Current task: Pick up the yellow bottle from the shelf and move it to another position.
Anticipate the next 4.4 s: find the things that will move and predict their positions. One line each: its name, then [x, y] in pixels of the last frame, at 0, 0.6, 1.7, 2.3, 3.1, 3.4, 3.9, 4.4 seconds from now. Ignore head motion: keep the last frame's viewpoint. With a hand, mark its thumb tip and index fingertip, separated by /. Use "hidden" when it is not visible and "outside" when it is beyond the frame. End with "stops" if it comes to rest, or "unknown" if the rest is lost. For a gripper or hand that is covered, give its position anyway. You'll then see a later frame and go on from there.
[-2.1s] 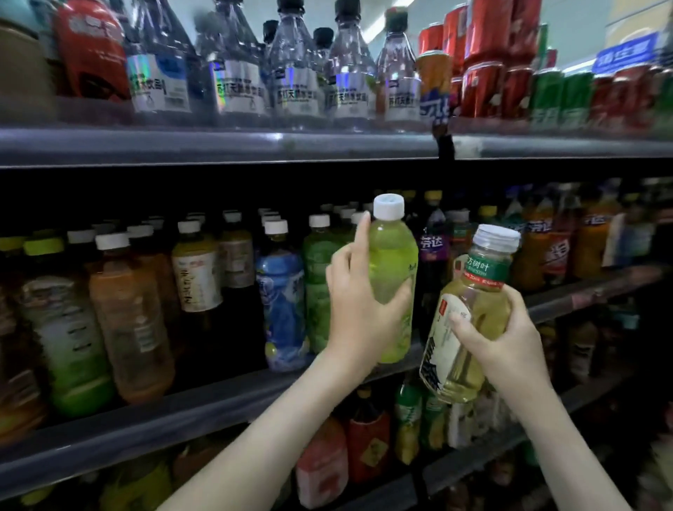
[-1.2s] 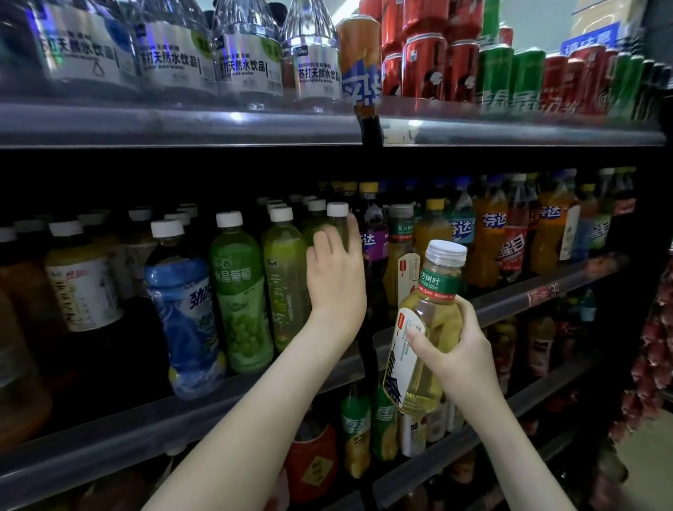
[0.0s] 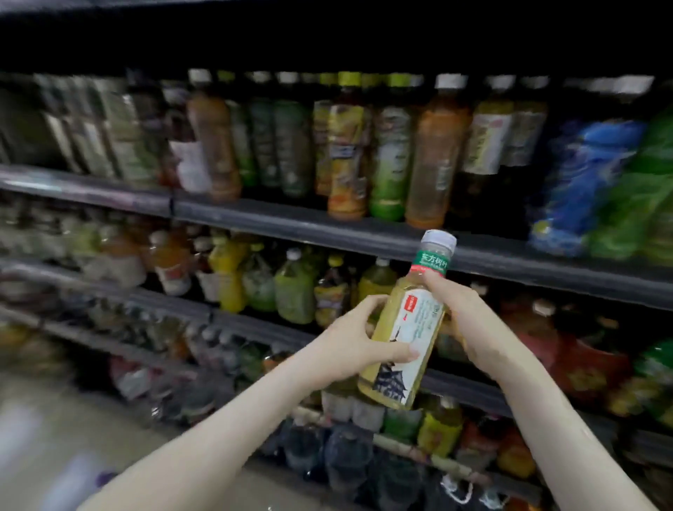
yellow tea bottle with pagoda label: [408, 321] outside outside outside [25, 131] [31, 124] [45, 126] [43, 119]
green jasmine tea bottle with white cap: hidden [14, 114] [14, 114] [14, 114] [9, 107] [17, 111] outside outside
left hand: [420, 353]/[401, 302] outside outside outside [17, 129]/outside [31, 129]/outside outside outside
right hand: [424, 273]/[397, 287] outside/[4, 357] outside outside [23, 128]/[42, 120] [23, 121]/[52, 110] [43, 132]/[62, 108] [53, 149]/[47, 111]

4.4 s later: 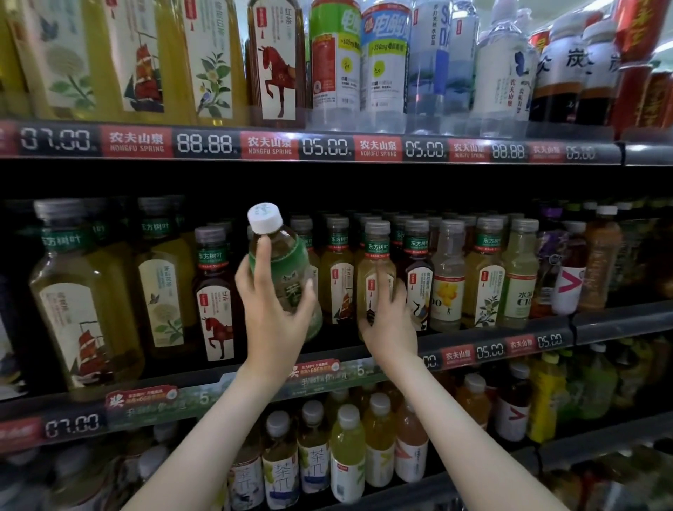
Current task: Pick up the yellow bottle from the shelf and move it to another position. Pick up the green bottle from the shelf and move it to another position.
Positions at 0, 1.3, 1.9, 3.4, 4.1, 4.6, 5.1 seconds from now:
yellow tea bottle with pagoda label: [376, 276] [311, 288] stops
green jasmine tea bottle with white cap: [284, 274] [227, 342] [370, 353] outside [643, 258] [652, 256] [652, 256]
left hand: [308, 282]/[269, 236] [229, 316]/[180, 263] [373, 338]/[350, 271] [621, 308]/[608, 267] [637, 306]/[619, 267] outside/[662, 340] outside/[597, 457]
right hand: [361, 315]/[383, 265] [277, 310]/[307, 260] [361, 357]/[368, 312] outside [639, 266]/[650, 241] [672, 349]/[646, 308] [636, 430]/[605, 365]

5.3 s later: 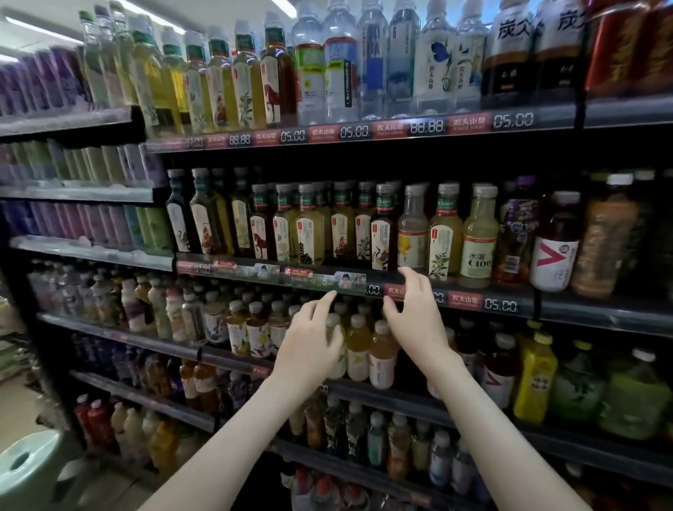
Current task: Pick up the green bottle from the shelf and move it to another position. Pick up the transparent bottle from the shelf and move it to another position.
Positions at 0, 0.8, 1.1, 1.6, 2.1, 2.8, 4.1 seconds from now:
translucent C100 bottle with lemon label: [412, 231] [412, 231] [411, 232] [413, 232] [397, 238] [360, 233] [255, 226]
yellow tea bottle with leafy branch label: [445, 234] [445, 234] [445, 234] [445, 234] [445, 234] [445, 234] [344, 214]
left hand: [339, 321]/[335, 283] [367, 246]/[372, 219] [382, 244]/[379, 208] [395, 248]/[390, 212] [407, 252]/[393, 221] [372, 239]/[357, 219] [266, 234]/[252, 218]
right hand: [388, 293]/[400, 263] [398, 228]/[401, 196] [401, 222]/[403, 203] [398, 242]/[399, 210] [399, 243]/[385, 235] [448, 222]/[473, 189] [335, 230]/[335, 205]

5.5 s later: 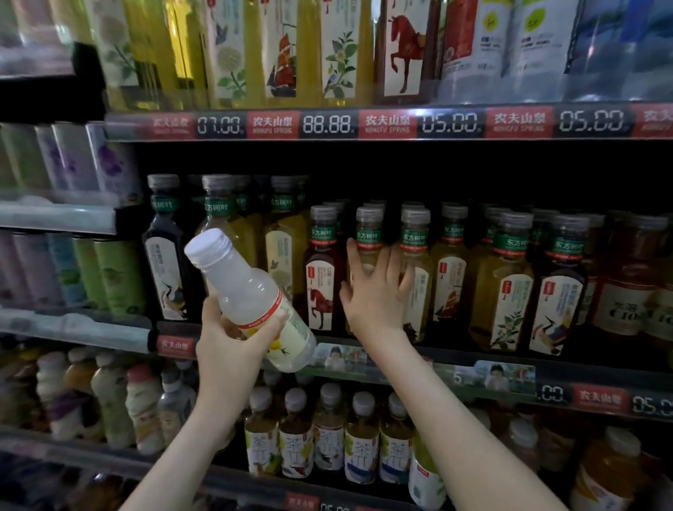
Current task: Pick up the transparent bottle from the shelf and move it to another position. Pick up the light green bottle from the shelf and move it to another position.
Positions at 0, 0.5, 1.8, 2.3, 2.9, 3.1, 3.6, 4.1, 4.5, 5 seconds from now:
yellow tea bottle with pagoda label: [414, 276] [414, 276] [439, 279] [452, 278] [410, 280] stops
translucent C100 bottle with lemon label: [254, 301] [260, 302] [305, 309] [312, 293] [365, 297] [404, 295] [565, 308] outside outside outside
yellow tea bottle with flower label: [368, 263] [378, 316] [371, 267] [371, 267] [371, 267] [371, 267] [371, 267] [371, 267] hidden hidden
light green C100 bottle: outside outside outside outside outside outside outside outside outside [647, 284]
left hand: [284, 315]/[245, 285] [294, 317]/[252, 285] [328, 324]/[290, 287] [337, 309]/[304, 274] [387, 313]/[354, 277] [426, 314]/[393, 272] [611, 335]/[562, 275] outside outside outside/[618, 264]
right hand: [345, 276]/[356, 231] [358, 349]/[355, 312] [416, 293]/[458, 270] [426, 288]/[478, 264] [484, 280]/[524, 233] [489, 294]/[528, 241] [560, 325]/[538, 270] outside outside outside

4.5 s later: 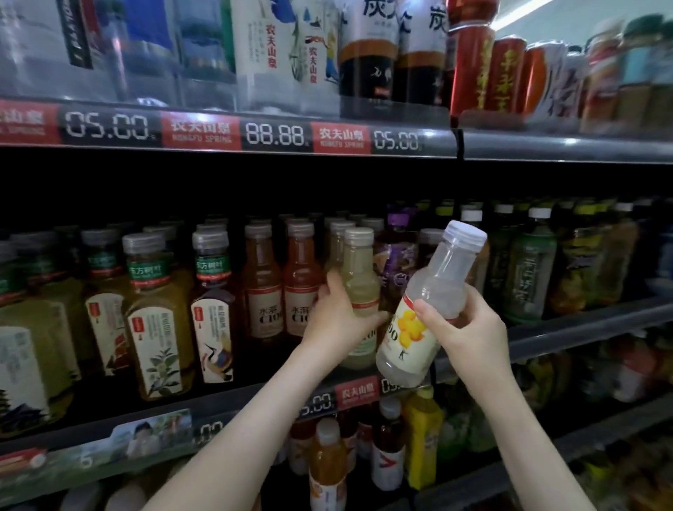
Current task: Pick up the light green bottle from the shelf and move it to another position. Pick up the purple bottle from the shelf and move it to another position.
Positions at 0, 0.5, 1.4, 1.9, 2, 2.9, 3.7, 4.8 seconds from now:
translucent C100 bottle with lemon label: [429, 306] [427, 291] [478, 297] [511, 317] [513, 321] [399, 291] [385, 286] [385, 286]
light green C100 bottle: [359, 298] [261, 295] [345, 290] [344, 297] stops
purple-capped iced tea bottle: [396, 266] [396, 266] [396, 266] [394, 263] [405, 267] [252, 304] [308, 331] [519, 353]
left hand: [389, 312]/[341, 266] [304, 303]/[248, 277] [374, 307]/[322, 267] [418, 281]/[399, 225] [419, 290]/[411, 234] [293, 311]/[194, 261] [341, 328]/[273, 254] [466, 381]/[459, 350]
right hand: [419, 309]/[431, 280] [411, 297]/[429, 276] [462, 300]/[487, 275] [500, 320]/[518, 294] [502, 325]/[521, 296] [377, 293]/[405, 270] [355, 323]/[380, 267] [517, 383]/[530, 341]

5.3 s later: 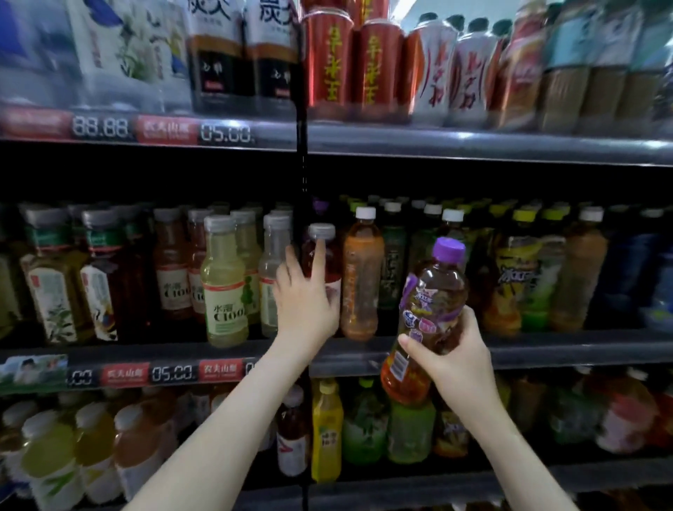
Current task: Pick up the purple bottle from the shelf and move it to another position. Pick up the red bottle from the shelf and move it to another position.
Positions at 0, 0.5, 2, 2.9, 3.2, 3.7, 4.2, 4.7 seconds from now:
purple-capped iced tea bottle: [425, 321] [416, 291] [340, 283] stops
red vitamin water bottle with V label: [322, 269] [326, 276] [171, 373] [257, 442] [245, 448] [254, 433] [245, 428] [256, 440]
left hand: [331, 285]/[315, 237] [347, 298]/[333, 240] [217, 369]/[129, 299] [214, 468]/[204, 419] [232, 454]/[208, 411] [232, 456]/[208, 413] [231, 467]/[216, 423] [330, 487]/[328, 446]
right hand: [398, 339]/[434, 298] [382, 309]/[419, 273] [220, 367]/[256, 310] [235, 459]/[273, 421] [235, 460]/[257, 434] [239, 467]/[278, 436] [246, 463]/[259, 416] [340, 485]/[349, 447]

